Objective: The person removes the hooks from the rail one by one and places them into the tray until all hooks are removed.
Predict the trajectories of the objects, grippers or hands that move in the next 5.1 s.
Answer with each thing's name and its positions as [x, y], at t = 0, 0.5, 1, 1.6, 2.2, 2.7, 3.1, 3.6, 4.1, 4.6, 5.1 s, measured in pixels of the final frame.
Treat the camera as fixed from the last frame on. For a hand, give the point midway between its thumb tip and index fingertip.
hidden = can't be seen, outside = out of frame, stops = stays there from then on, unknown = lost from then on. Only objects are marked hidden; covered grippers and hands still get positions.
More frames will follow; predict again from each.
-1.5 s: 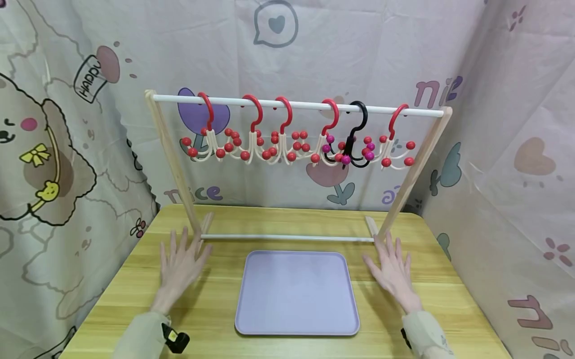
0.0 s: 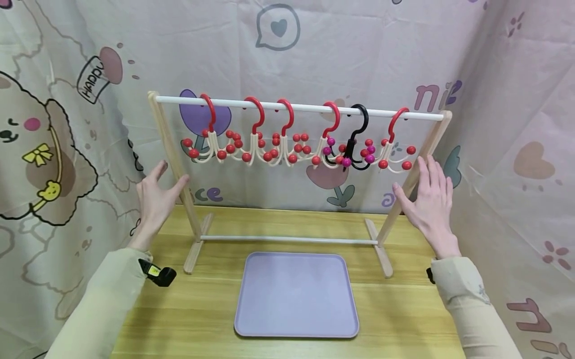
red and cream multi-prong hook: [390, 147] [390, 147] [390, 147] [390, 143] [391, 143] [395, 143] [396, 143] [395, 143] [396, 142] [398, 141] [402, 143]
left hand: [166, 166] [163, 155] stops
right hand: [404, 170] [404, 146] [397, 137] [390, 133] [393, 132] [396, 131] [399, 130] [399, 130] [403, 128] [406, 129] [413, 129]

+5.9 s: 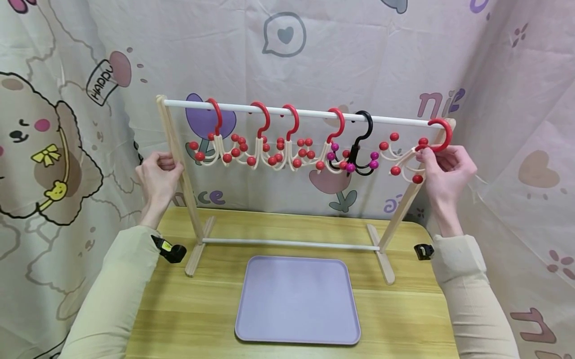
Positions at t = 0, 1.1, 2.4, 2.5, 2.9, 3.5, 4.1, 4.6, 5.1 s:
red and cream multi-prong hook: [412, 154] [399, 197] [321, 238] [317, 239] [299, 246] [279, 259] [269, 265] stops
right hand: [428, 144] [412, 193] [326, 232] [321, 233] [302, 240] [279, 252] [268, 256] [264, 259] [263, 260]

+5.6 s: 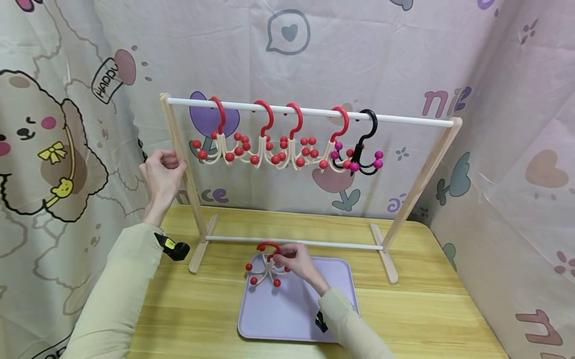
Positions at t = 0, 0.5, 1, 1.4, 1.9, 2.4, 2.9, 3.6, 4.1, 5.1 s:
right hand: [267, 259] [268, 260] [267, 255] [269, 251] [277, 237] [286, 226] [302, 212] [339, 184] [370, 156] [369, 131]

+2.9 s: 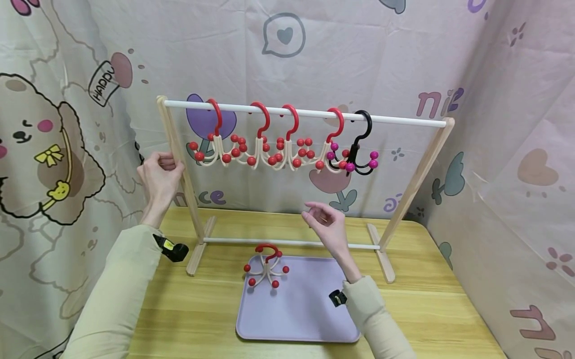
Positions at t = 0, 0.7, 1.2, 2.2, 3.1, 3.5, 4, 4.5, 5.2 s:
black hook with magenta beads: [354, 152] [354, 152] [354, 152] [354, 150] [358, 151] [362, 151] [367, 148] [373, 145] [379, 152]
right hand: [299, 212] [335, 184] [365, 157] [363, 131] [363, 134] [368, 133] [373, 133] [382, 129] [388, 145]

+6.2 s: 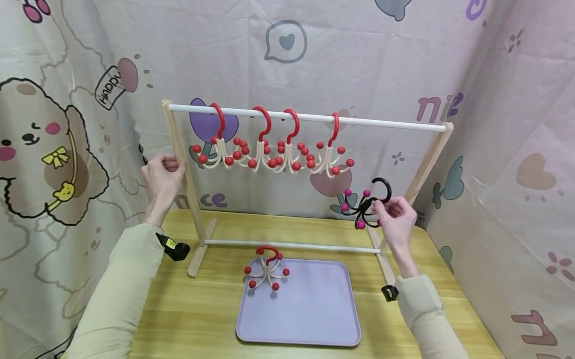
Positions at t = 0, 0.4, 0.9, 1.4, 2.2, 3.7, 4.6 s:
black hook with magenta beads: [366, 205] [345, 225] [322, 246] [310, 260] [300, 269] stops
right hand: [374, 203] [351, 222] [326, 242] [311, 255] [301, 265] [299, 266] [309, 234]

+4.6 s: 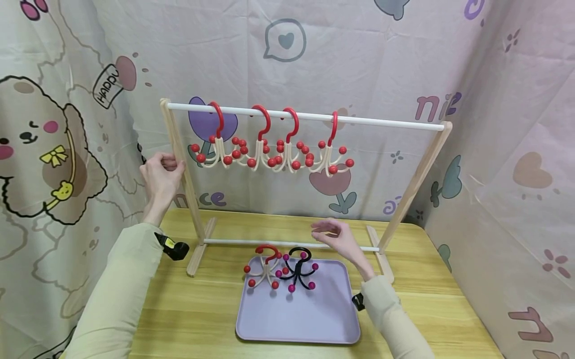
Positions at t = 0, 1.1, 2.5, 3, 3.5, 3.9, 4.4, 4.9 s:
red and cream multi-prong hook: [328, 153] [328, 153] [328, 152] [329, 150] [331, 148] [333, 144] [339, 144] [344, 169]
right hand: [308, 233] [336, 153] [326, 135] [329, 135] [334, 135] [339, 133] [348, 139] [353, 162]

